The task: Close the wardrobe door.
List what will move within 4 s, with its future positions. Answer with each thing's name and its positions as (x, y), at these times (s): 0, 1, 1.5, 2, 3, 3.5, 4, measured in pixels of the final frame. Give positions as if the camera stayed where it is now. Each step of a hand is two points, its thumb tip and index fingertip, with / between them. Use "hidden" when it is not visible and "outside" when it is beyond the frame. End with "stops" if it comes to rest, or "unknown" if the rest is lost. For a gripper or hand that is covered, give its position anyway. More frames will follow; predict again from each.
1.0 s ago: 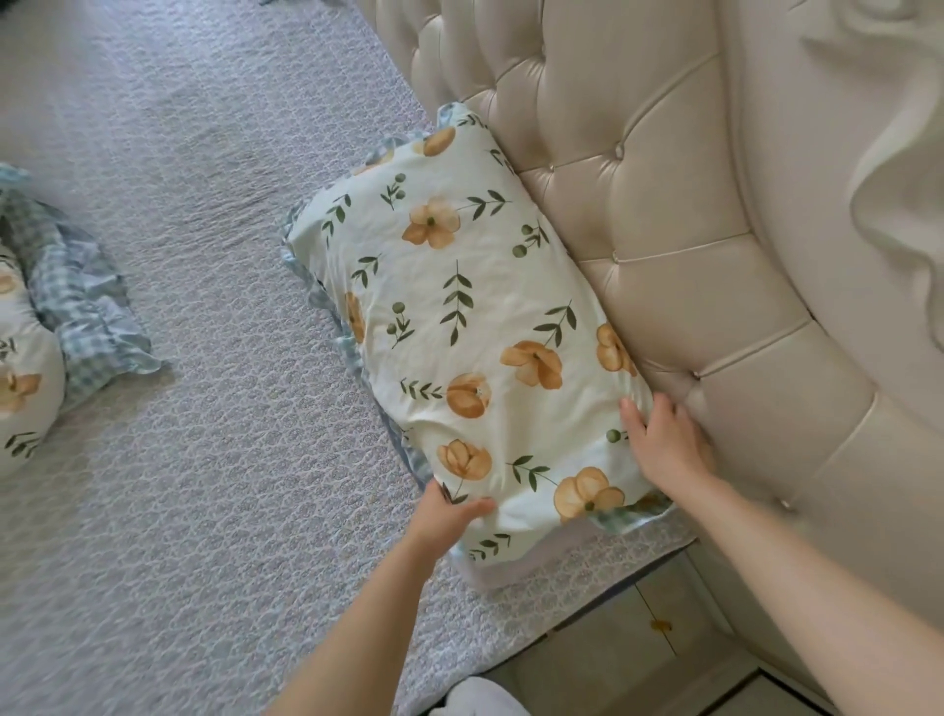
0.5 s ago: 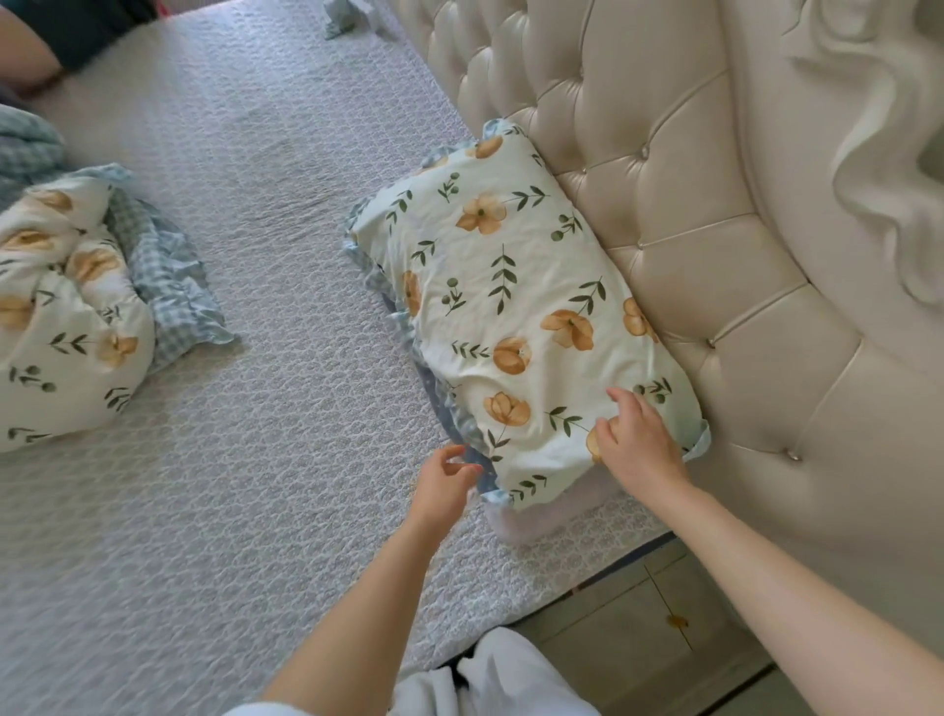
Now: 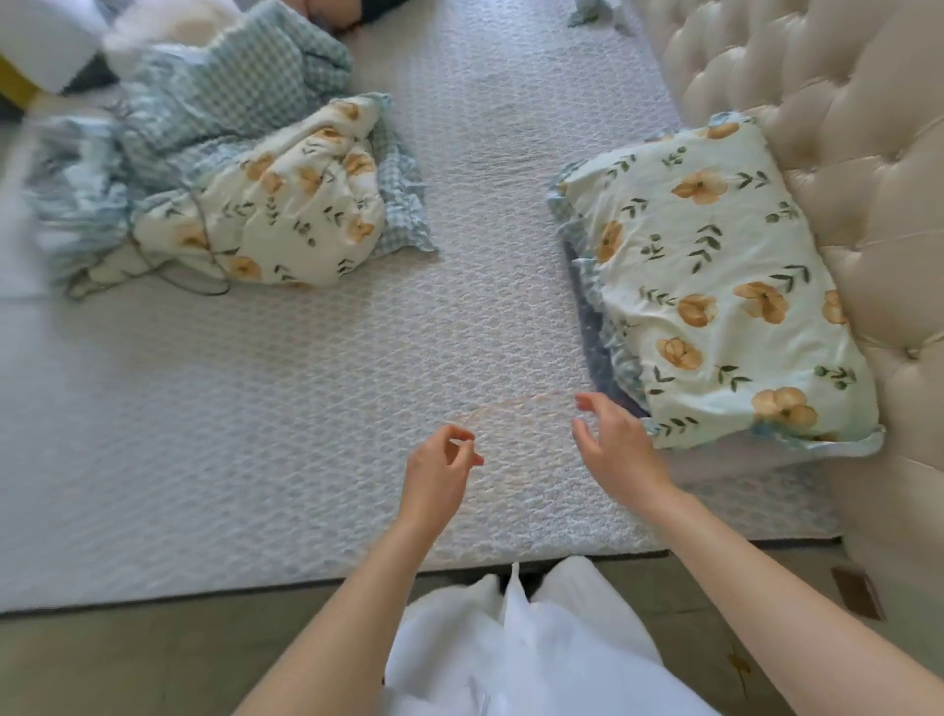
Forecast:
left hand: (467, 441)/(475, 441) outside outside unknown
right hand: (575, 417)/(577, 396) outside outside unknown

